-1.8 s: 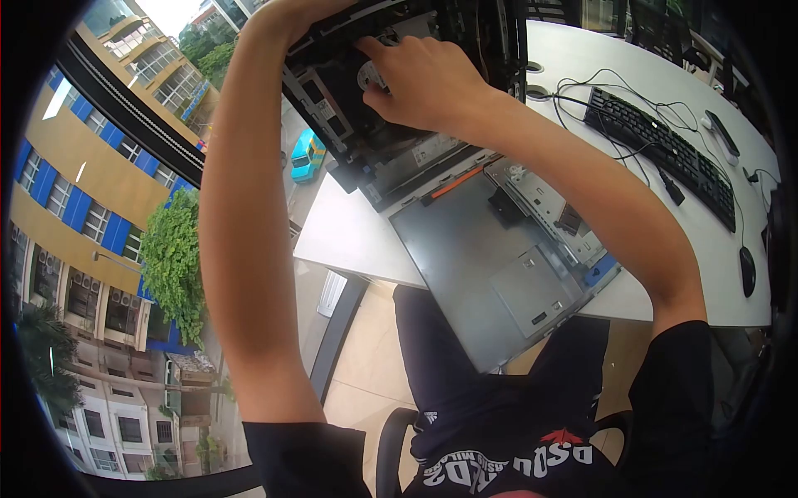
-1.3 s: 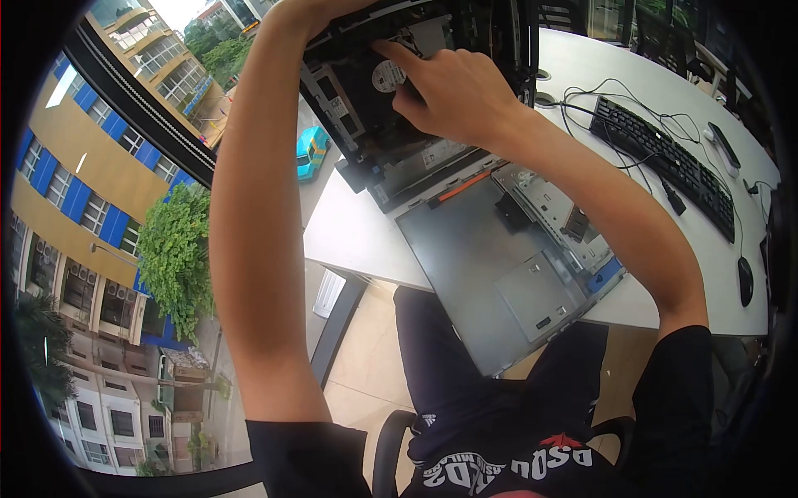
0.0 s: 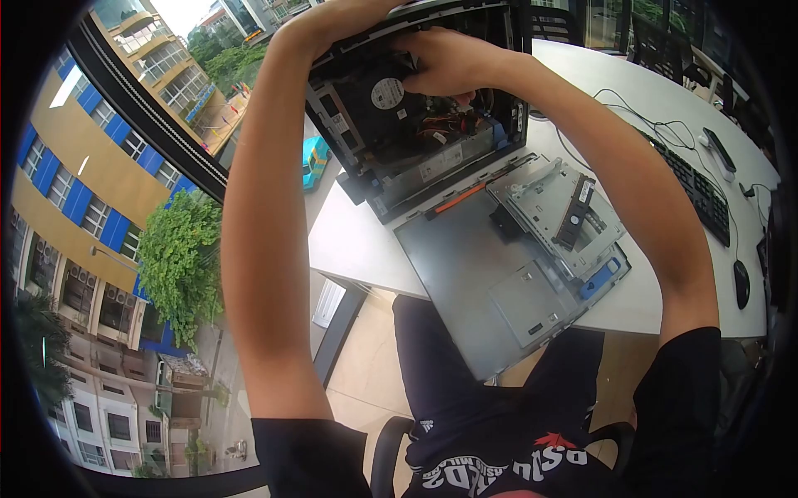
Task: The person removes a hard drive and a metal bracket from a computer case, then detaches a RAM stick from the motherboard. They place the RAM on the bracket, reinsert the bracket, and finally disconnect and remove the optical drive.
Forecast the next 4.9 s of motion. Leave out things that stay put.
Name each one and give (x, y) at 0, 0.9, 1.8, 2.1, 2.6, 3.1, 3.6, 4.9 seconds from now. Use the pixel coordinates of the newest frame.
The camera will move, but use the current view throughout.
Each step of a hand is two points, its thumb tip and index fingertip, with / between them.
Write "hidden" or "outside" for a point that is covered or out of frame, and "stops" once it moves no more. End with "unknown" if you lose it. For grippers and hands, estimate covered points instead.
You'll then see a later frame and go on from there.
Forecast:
left hand: outside outside outside outside/(398, 1) outside/(398, 2) outside outside/(417, 6) (345, 55)/(327, 33)
right hand: (417, 80)/(393, 50) (424, 85)/(386, 48) (420, 84)/(397, 50) (414, 88)/(390, 53) (406, 80)/(387, 58) (388, 62)/(383, 56) (391, 65)/(382, 56) (408, 81)/(382, 51)

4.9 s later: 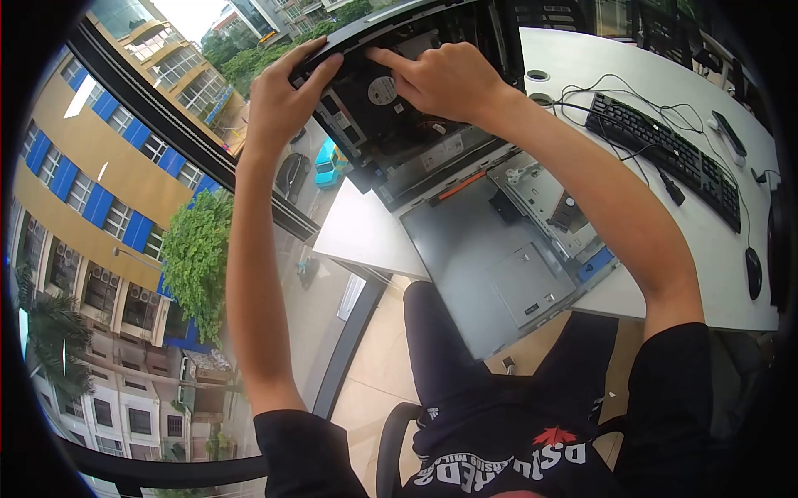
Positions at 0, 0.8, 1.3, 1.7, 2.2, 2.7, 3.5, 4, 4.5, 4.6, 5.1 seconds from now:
open black computer case: (411, 107) (422, 101) (422, 100) (426, 102) (420, 100) (413, 105) (413, 103) (416, 105) (418, 101) (419, 102) (426, 100)
left hand: (337, 61)/(322, 41) (339, 56)/(322, 42) (340, 56)/(326, 44) (345, 53)/(323, 45) (351, 51)/(322, 46) (336, 59)/(321, 45) (347, 63)/(320, 44) (342, 71)/(322, 44) (334, 61)/(321, 43) stops
right hand: (399, 79)/(372, 54) (468, 7)/outside (453, 7)/outside (454, 4)/outside (456, 2)/outside (450, 5)/outside (453, 4)/outside (453, 6)/outside (455, 3)/outside stops

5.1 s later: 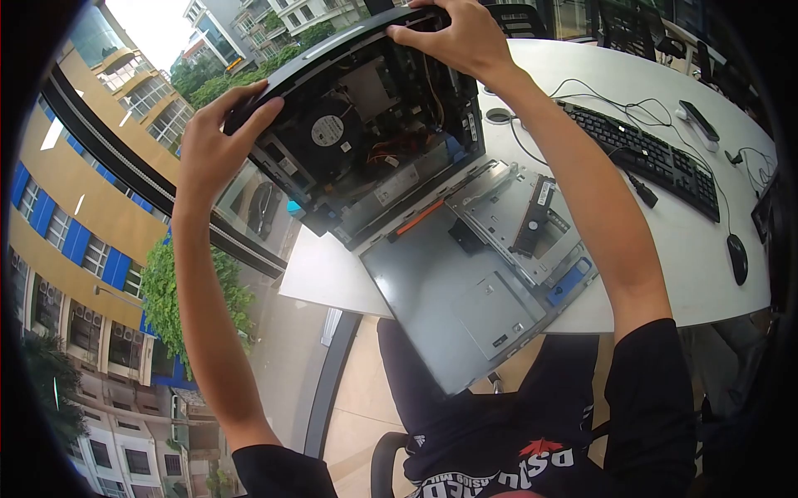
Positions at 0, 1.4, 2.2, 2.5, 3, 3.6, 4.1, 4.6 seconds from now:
left hand: (273, 104)/(263, 88) (279, 147)/(260, 88) (279, 141)/(261, 88) (296, 109)/(259, 92) (300, 105)/(257, 99) (305, 101)/(255, 104) (307, 102)/(254, 98) (302, 102)/(277, 75)

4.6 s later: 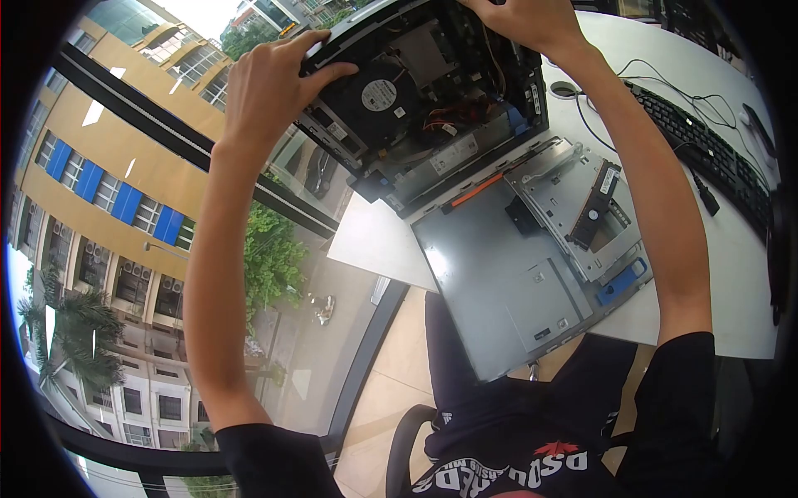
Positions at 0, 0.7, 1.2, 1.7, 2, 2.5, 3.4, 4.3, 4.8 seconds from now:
right hand: outside outside (460, 1)/outside (460, 4)/outside (460, 4)/outside (461, 5)/outside (473, 2)/outside (488, 4)/outside (477, 3)/outside

